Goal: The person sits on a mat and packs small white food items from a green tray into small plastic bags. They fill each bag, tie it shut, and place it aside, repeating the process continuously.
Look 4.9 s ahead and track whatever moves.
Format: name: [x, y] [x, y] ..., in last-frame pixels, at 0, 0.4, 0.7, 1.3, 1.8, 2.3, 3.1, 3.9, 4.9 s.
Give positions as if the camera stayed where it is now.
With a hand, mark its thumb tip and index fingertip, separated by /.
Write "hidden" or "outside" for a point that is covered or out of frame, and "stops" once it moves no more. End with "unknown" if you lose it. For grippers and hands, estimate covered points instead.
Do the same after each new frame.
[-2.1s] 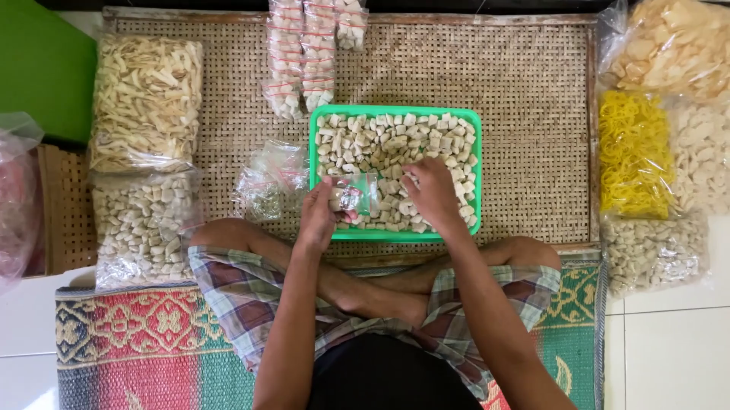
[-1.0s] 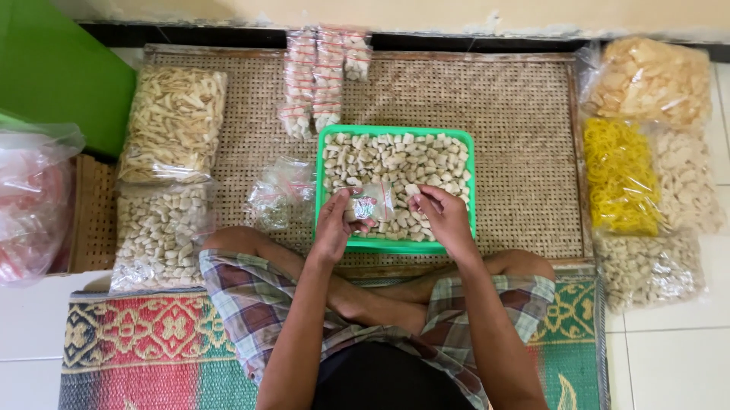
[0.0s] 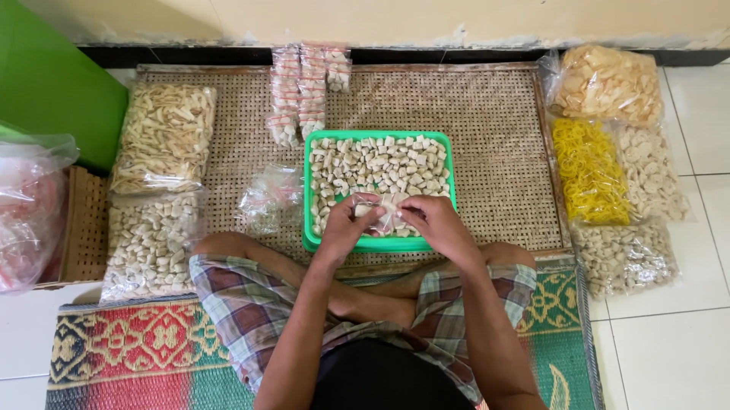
small clear plastic bag: [378, 214] [376, 206] [381, 208] [384, 209] [385, 210] [386, 214] [377, 215] [317, 194] [367, 204]
left hand: [382, 209]/[379, 200] [381, 199]/[381, 195] [381, 197]/[384, 197] [395, 209]/[389, 196] [375, 188]/[386, 196] [392, 200]/[401, 193] [358, 189]/[381, 198] [304, 180]/[316, 194] [356, 189]/[365, 191]
right hand: [399, 213]/[395, 211] [396, 211]/[393, 198] [403, 201]/[396, 193] [401, 212]/[396, 200] [399, 209]/[393, 204] [401, 217]/[399, 211] [390, 220]/[389, 228] [368, 172]/[367, 164] [404, 205]/[402, 198]

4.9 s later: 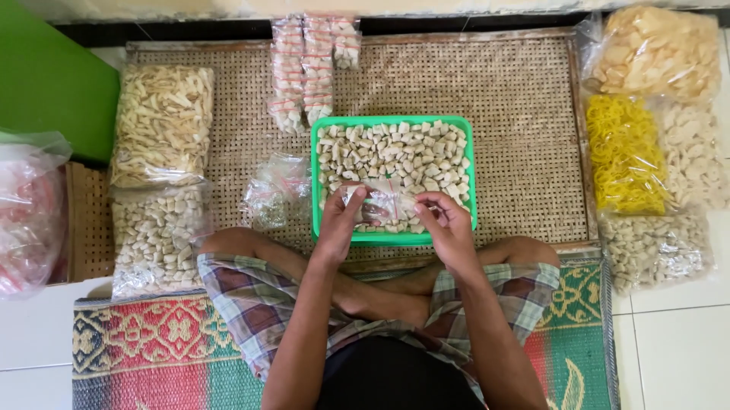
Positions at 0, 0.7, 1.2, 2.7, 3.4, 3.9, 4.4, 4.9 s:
small clear plastic bag: [375, 203] [391, 220] [394, 226] [348, 208] [357, 206] [379, 222] stops
small white food piece: hidden hidden hidden hidden [396, 191] [395, 218] hidden hidden
left hand: [363, 188]/[373, 188] [382, 208]/[391, 207] [386, 210]/[395, 209] [348, 219]/[347, 206] [343, 200]/[356, 196] [376, 216]/[383, 207] [386, 221]/[387, 213] [382, 220]/[385, 211]
right hand: [416, 206]/[414, 198] [413, 226]/[413, 220] [409, 236]/[406, 244] [404, 187]/[401, 180] [399, 192]/[401, 182] [400, 219]/[399, 209] [399, 226]/[399, 224] [394, 224]/[383, 214]

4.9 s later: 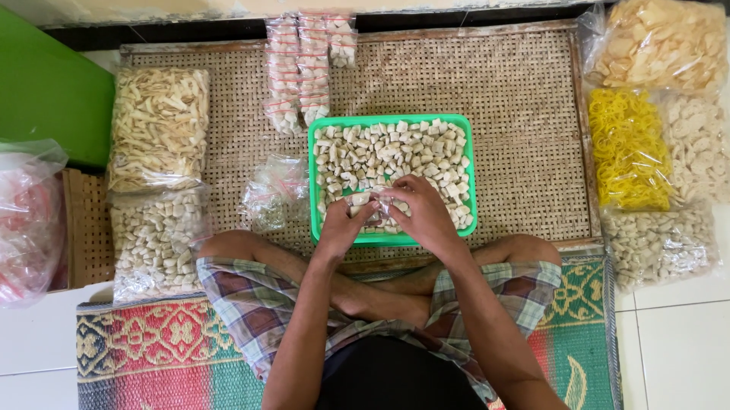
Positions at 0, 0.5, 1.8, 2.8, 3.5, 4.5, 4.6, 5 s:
small clear plastic bag: [372, 207] [369, 212] [368, 213] [376, 205] [337, 194] [341, 194] [344, 194] [367, 199]
left hand: [379, 201]/[381, 193] [373, 196]/[382, 192] [361, 193]/[375, 196] [366, 190]/[378, 187] [332, 188]/[339, 184] [315, 181]/[337, 182] [318, 180]/[341, 181] [355, 189]/[366, 185]
right hand: [390, 206]/[380, 195] [386, 210]/[374, 199] [386, 214]/[373, 203] [389, 204]/[382, 198] [387, 191]/[388, 185] [372, 196]/[369, 190] [369, 189]/[375, 178] [390, 190]/[386, 186]

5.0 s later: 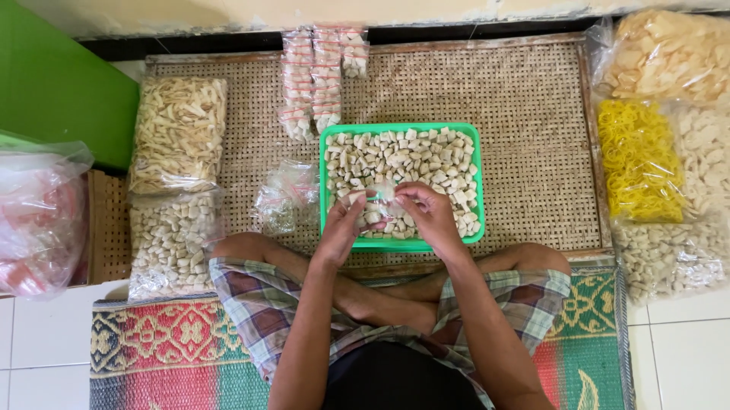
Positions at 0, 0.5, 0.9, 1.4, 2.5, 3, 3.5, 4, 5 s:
small clear plastic bag: [374, 205] [375, 218] [359, 211] [336, 199] [371, 215] [378, 224] [373, 221] [373, 221] [355, 205]
left hand: [363, 196]/[374, 191] [384, 208]/[386, 198] [363, 206]/[365, 200] [342, 193]/[342, 191] [378, 207]/[380, 200] [392, 226]/[389, 209] [366, 214]/[364, 208] [354, 192]/[378, 201] [357, 197]/[355, 186]
right hand: [397, 197]/[393, 193] [398, 214]/[388, 210] [407, 200]/[399, 193] [383, 191]/[382, 184] [391, 220]/[390, 217] [403, 220]/[400, 217] [391, 220]/[384, 208] [399, 214]/[387, 206] [392, 177]/[389, 175]

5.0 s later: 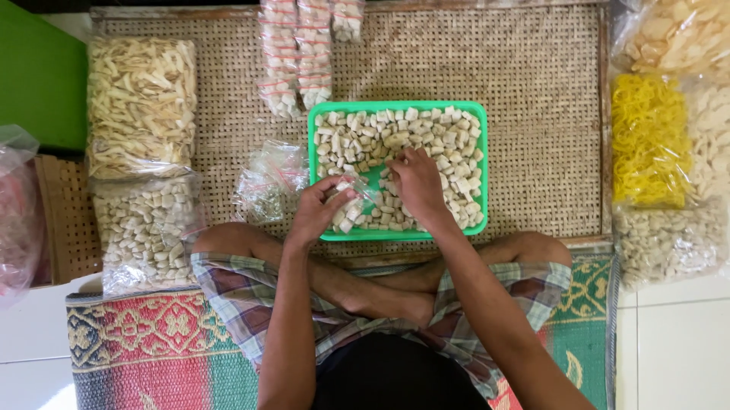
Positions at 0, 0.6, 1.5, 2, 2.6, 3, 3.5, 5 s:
small clear plastic bag: [352, 200] [359, 202] [370, 243] [369, 229] [333, 208] [341, 211] [368, 228] [379, 241]
left hand: [355, 193]/[353, 179] [359, 194]/[358, 180] [376, 218]/[385, 209] [357, 204]/[369, 200] [307, 189]/[318, 187] [320, 185]/[334, 180] [373, 237]/[372, 195] [390, 215]/[400, 210]
right hand: [393, 167]/[389, 164] [388, 184]/[385, 175] [382, 226]/[379, 224] [429, 186]/[408, 189] [377, 201]/[381, 195] [378, 199]/[376, 190] [394, 222]/[394, 205] [409, 249]/[404, 243]

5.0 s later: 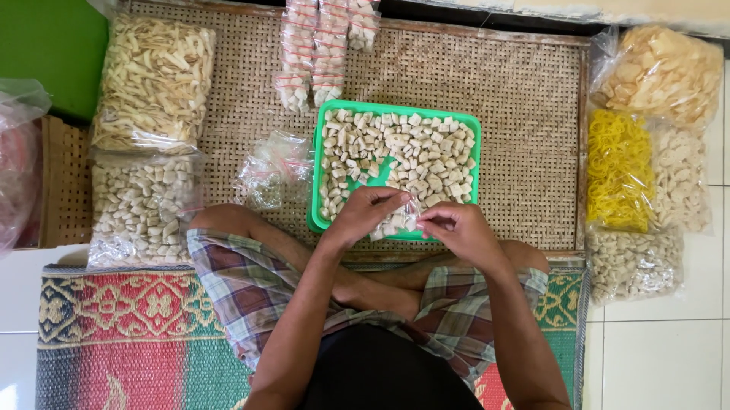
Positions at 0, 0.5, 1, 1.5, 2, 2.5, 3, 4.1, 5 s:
small clear plastic bag: [394, 219] [408, 218] [408, 222] [409, 215] [400, 217] [403, 206] [399, 188] [369, 50] [365, 66]
left hand: [407, 194]/[415, 192] [417, 223]/[420, 194] [419, 224]/[424, 197] [409, 201]/[417, 200] [398, 190]/[405, 198] [383, 191]/[400, 182] [372, 201]/[369, 183] [313, 245]/[331, 224] [307, 264]/[327, 237]
right hand: [420, 228]/[416, 223] [435, 225]/[427, 222] [431, 232]/[429, 226] [419, 204]/[415, 189] [417, 202]/[402, 182] [422, 193]/[414, 192] [414, 173]/[408, 164] [367, 41]/[367, 45] [401, 228]/[402, 218]

